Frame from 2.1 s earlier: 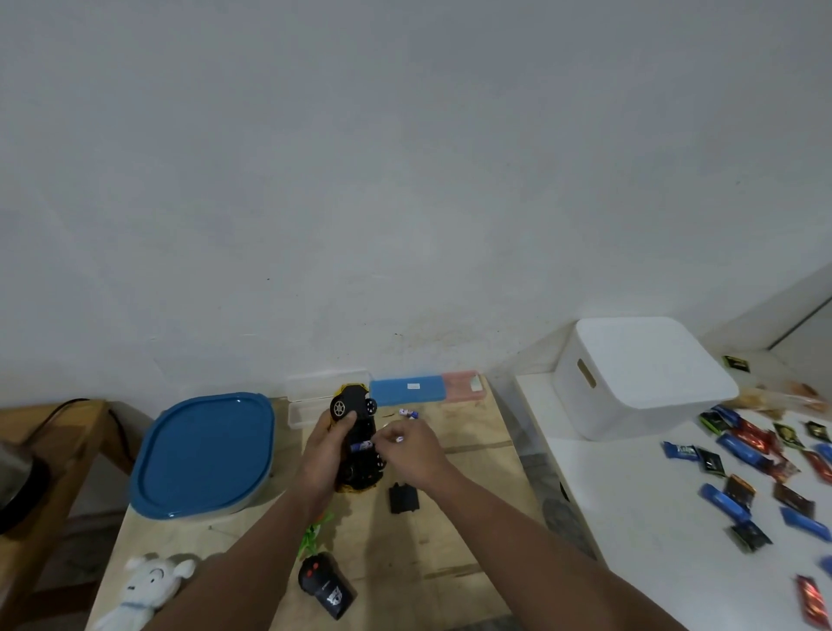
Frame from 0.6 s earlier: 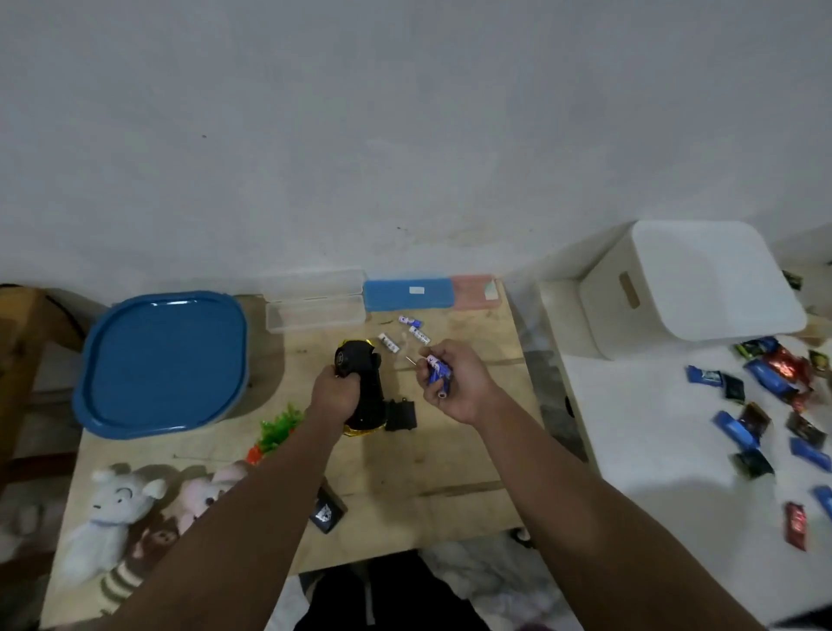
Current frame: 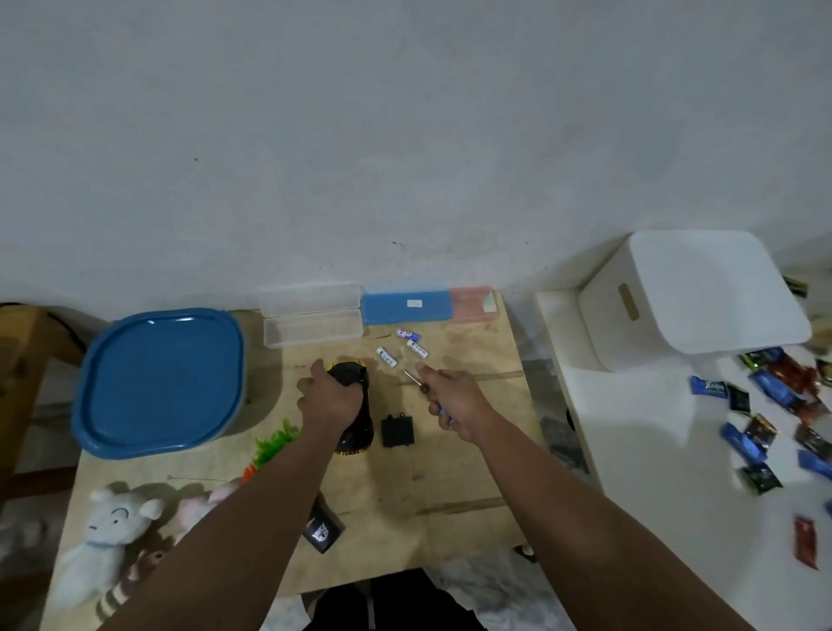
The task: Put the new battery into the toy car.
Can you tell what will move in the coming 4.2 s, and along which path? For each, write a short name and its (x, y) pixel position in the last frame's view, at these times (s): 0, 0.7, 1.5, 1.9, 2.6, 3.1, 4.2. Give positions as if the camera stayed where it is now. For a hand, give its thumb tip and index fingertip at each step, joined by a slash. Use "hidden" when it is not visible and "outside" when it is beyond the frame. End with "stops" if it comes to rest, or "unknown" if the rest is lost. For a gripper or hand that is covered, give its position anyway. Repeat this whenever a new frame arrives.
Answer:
yellow and black toy car: (351, 407) (343, 366) stops
bunch of blue batteries: (445, 415) hidden hidden hidden (497, 292) (468, 304) (470, 297)
left hand: (355, 387)/(321, 365) (465, 317)/(455, 303) (462, 317)/(453, 302) (460, 312)/(454, 295) (461, 315)/(455, 292) (466, 320)/(454, 287) (463, 318)/(454, 301)
right hand: (417, 364)/(423, 386) (474, 312)/(473, 296) (478, 309)/(481, 304) (476, 311)/(479, 306) (480, 288)/(492, 297) (471, 309)/(459, 296) (481, 327)/(476, 305)

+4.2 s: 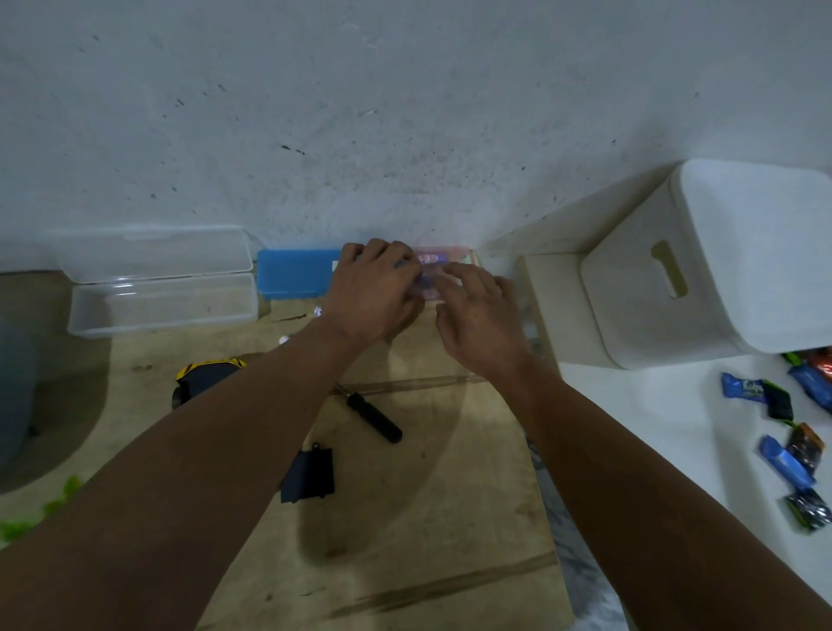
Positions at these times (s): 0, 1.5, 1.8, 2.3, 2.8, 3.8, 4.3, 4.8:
yellow and black toy car: (205, 383) (205, 383) (205, 383) (226, 442) (185, 423) (151, 368) (196, 345) (160, 347)
white and blue battery: (283, 340) (283, 340) (283, 340) (278, 350) (298, 297) (64, 334) (131, 305) (79, 319)
small pink plastic box: (441, 271) (443, 267) (414, 268) (442, 271) stops
left hand: (418, 294)/(407, 269) (425, 279)/(411, 257) (266, 323)/(256, 285) (254, 442)/(191, 387) (223, 406)/(161, 361) outside/(160, 313) (66, 268)/(186, 275) (74, 265)/(144, 266)
right hand: (446, 309)/(439, 276) (438, 310)/(428, 283) (411, 271)/(402, 262) (305, 361)/(290, 337) (297, 316)/(289, 297) (120, 305)/(149, 285) (178, 281)/(205, 270) (144, 320)/(166, 277)

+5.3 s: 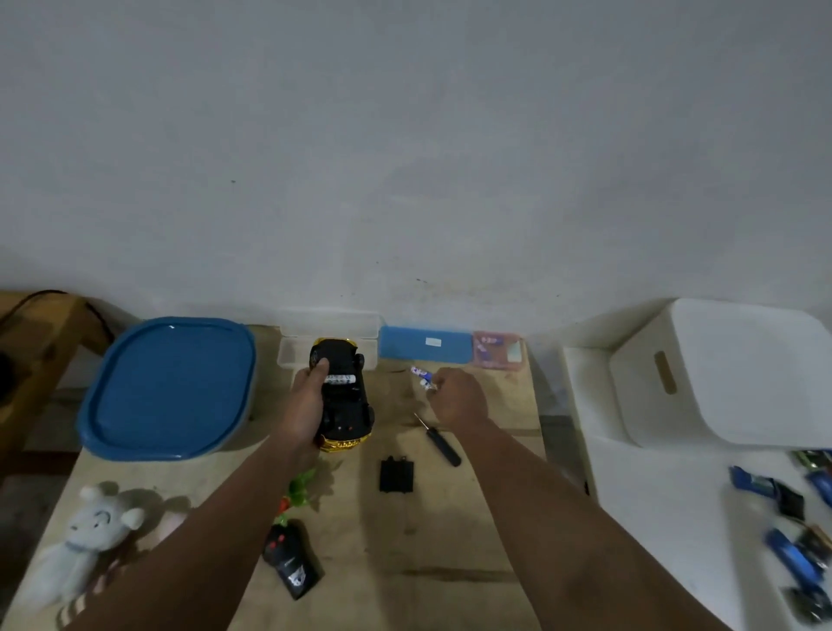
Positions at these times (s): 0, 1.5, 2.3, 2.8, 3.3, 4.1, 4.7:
yellow and black toy car: (341, 393) (286, 408) (349, 369) (339, 369) (321, 366) (294, 340) (317, 361)
white and blue battery: (341, 379) hidden (345, 353) (339, 351) (309, 354) (257, 342) (299, 356)
white and blue battery: (428, 383) (275, 392) (349, 363) (339, 365) (320, 362) (294, 339) (316, 358)
white and blue battery: (420, 372) hidden (419, 373) (399, 356) (373, 336) (268, 364) (311, 371)
left hand: (324, 363)/(337, 370) (252, 379)/(283, 394) (327, 339)/(358, 344) (322, 343)/(342, 346) (295, 338)/(325, 338) (247, 319)/(294, 315) (289, 335)/(316, 333)
right hand: (433, 390)/(431, 386) (263, 415)/(259, 395) (433, 384)/(426, 376) (423, 398)/(422, 385) (376, 334)/(380, 318) (274, 361)/(297, 354) (389, 449)/(385, 430)

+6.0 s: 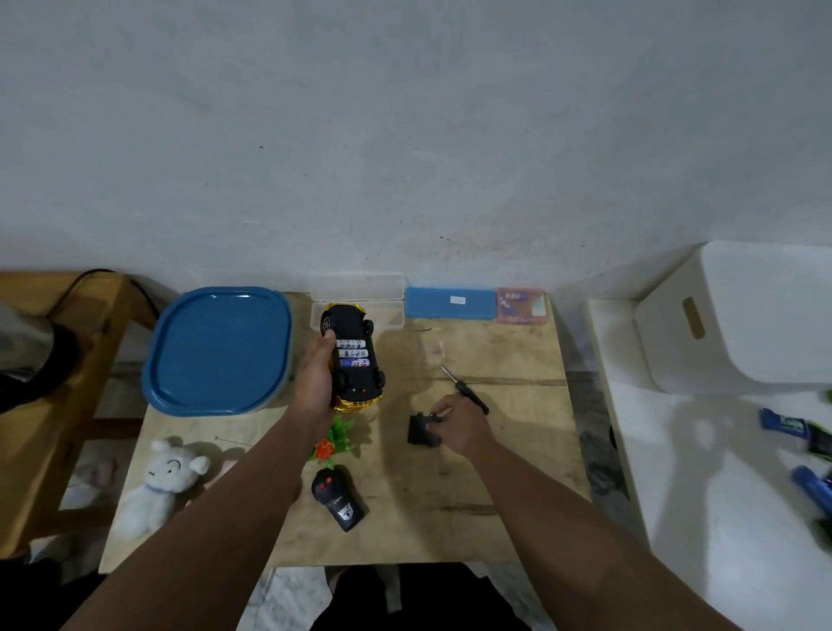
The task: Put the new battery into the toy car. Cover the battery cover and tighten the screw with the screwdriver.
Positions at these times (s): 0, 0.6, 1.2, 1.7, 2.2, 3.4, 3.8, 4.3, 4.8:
yellow and black toy car: (351, 355) (353, 361) (388, 353) (394, 352) (392, 346) (385, 354) (384, 355) (379, 347) (378, 349)
black battery cover: (424, 429) (424, 437) (395, 342) (398, 343) (397, 334) (385, 350) (385, 348) (379, 342) (378, 342)
white and blue battery: (355, 363) (356, 367) (388, 360) (388, 357) (389, 353) hidden hidden hidden hidden
left hand: (334, 332)/(348, 329) (335, 340)/(347, 335) (372, 323)/(408, 338) (376, 323)/(413, 336) (375, 314)/(414, 325) (368, 320)/(403, 329) (374, 320)/(395, 322) (376, 318)/(388, 310) (375, 318)/(384, 316)
right hand: (428, 427)/(433, 417) (437, 423)/(430, 427) (413, 320)/(410, 318) (419, 324)/(411, 323) (420, 317)/(411, 315) (401, 328)/(398, 323) (401, 347)/(399, 322) stops

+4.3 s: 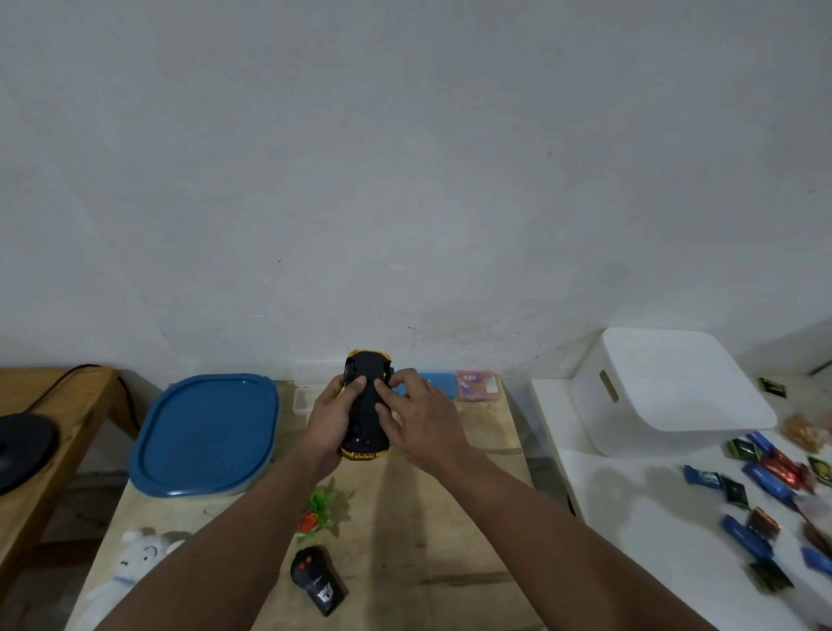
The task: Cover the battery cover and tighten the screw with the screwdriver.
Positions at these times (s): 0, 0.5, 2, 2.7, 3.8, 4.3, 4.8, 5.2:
yellow and black toy car: (365, 405) (364, 407) (366, 414) (364, 438) (342, 406) stops
black-handled screwdriver: (438, 462) (438, 462) (438, 462) (434, 454) (388, 400) stops
black battery cover: (365, 401) (364, 402) (367, 409) (365, 434) (343, 402) (345, 402) (349, 401) (352, 408)
left hand: (363, 381)/(372, 376) (361, 382)/(368, 381) (364, 390)/(364, 389) (361, 420)/(360, 415) (340, 388)/(342, 376) (339, 385)/(343, 375) (344, 385)/(348, 374) (347, 391)/(346, 372)
right hand: (382, 404)/(382, 381) (383, 403)/(379, 383) (423, 392)/(415, 382) (432, 465)/(434, 458) (386, 407)/(378, 395) (381, 408)/(373, 396) (384, 407)/(375, 393) (390, 407)/(381, 395)

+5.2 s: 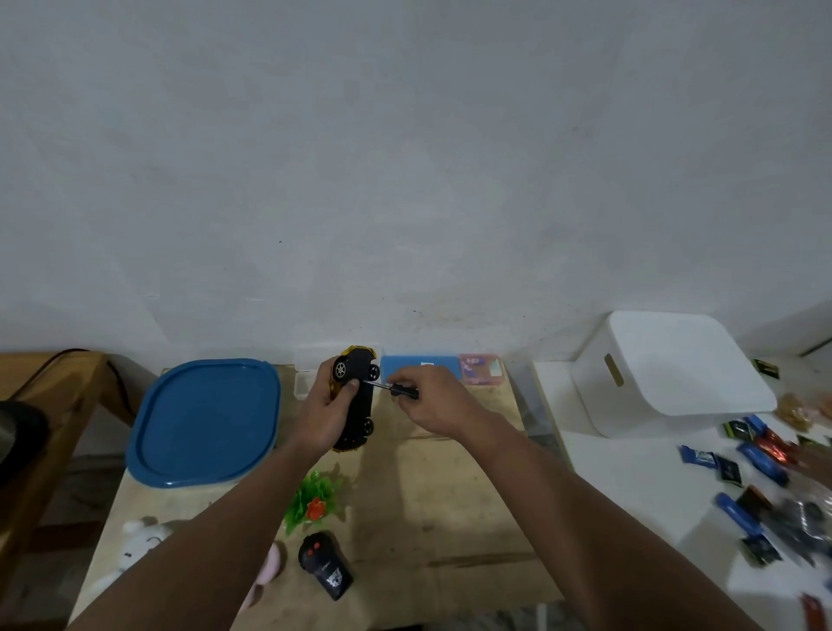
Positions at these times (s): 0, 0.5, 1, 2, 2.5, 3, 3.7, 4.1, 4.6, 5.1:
yellow and black toy car: (354, 398) (353, 409) (353, 412) (357, 409) (354, 411) (356, 415) (350, 420) (352, 422) (358, 427) (379, 435)
black-handled screwdriver: (398, 389) (403, 393) (398, 396) (401, 386) (401, 389) (402, 391) (388, 402) (397, 400) (402, 398) (434, 400)
black battery cover: (359, 397) (359, 408) (358, 409) (362, 406) (361, 408) (363, 411) (356, 417) (358, 418) (362, 423) hidden
left hand: (353, 380)/(352, 360) (352, 390)/(352, 370) (349, 393)/(352, 377) (356, 388)/(354, 373) (355, 390)/(353, 377) (357, 392)/(354, 378) (350, 399)/(349, 384) (352, 400)/(350, 385) (351, 416)/(358, 390) (393, 427)/(373, 398)
right hand: (399, 396)/(389, 383) (391, 393)/(397, 402) (388, 395)/(397, 398) (391, 386)/(403, 376) (392, 387)/(406, 387) (384, 389)/(401, 385) (382, 387)/(404, 401) (389, 403)/(400, 397) (389, 404)/(403, 395) (427, 396)/(441, 406)

